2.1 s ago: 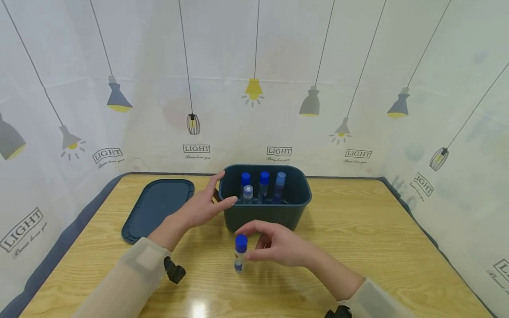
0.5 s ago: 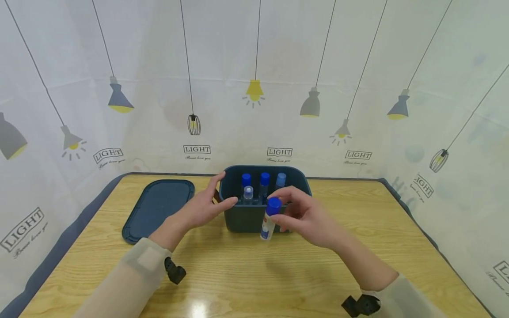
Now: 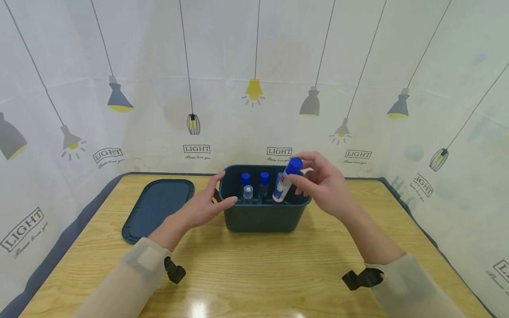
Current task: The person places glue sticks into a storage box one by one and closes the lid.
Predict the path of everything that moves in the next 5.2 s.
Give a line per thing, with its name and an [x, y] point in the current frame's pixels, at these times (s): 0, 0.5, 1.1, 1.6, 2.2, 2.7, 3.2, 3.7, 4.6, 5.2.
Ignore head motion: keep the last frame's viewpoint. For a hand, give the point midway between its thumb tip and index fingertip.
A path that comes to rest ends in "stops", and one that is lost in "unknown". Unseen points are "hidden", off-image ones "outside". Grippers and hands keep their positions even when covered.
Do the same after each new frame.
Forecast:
white glue stick with blue cap: [286, 180] [285, 179] [268, 187] [266, 195] stops
right hand: [290, 169] [286, 169] [268, 178] [265, 186] [265, 189] [264, 189] [264, 189] [265, 188] [265, 187] [267, 180]

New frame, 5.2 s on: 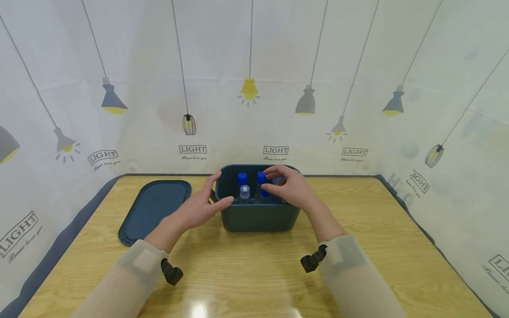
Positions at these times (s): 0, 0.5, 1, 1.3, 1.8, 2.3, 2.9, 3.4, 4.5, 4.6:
left hand: [229, 183] [229, 183] [229, 183] [229, 183] [229, 184] [229, 183] [223, 180] [182, 195] [133, 219] [134, 219]
right hand: [263, 179] [276, 174] [298, 182] [302, 186] stops

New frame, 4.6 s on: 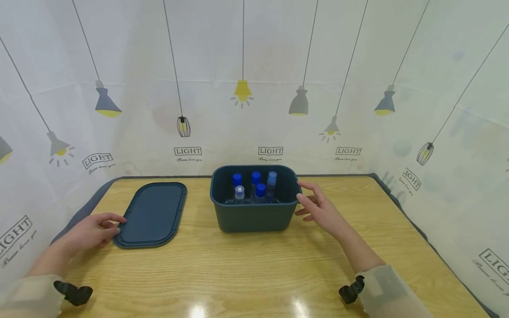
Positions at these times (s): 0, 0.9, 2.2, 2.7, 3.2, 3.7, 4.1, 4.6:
dark blue storage box lid: [152, 214] [150, 214] [168, 200] [183, 174] [206, 153] [234, 146] [250, 147] [258, 158]
left hand: [129, 222] [125, 221] [147, 194] [160, 168] [184, 148] [210, 142] [225, 143] [233, 152]
right hand: [297, 188] [298, 188] [297, 188] [298, 188] [297, 188] [297, 188] [298, 188] [304, 162]

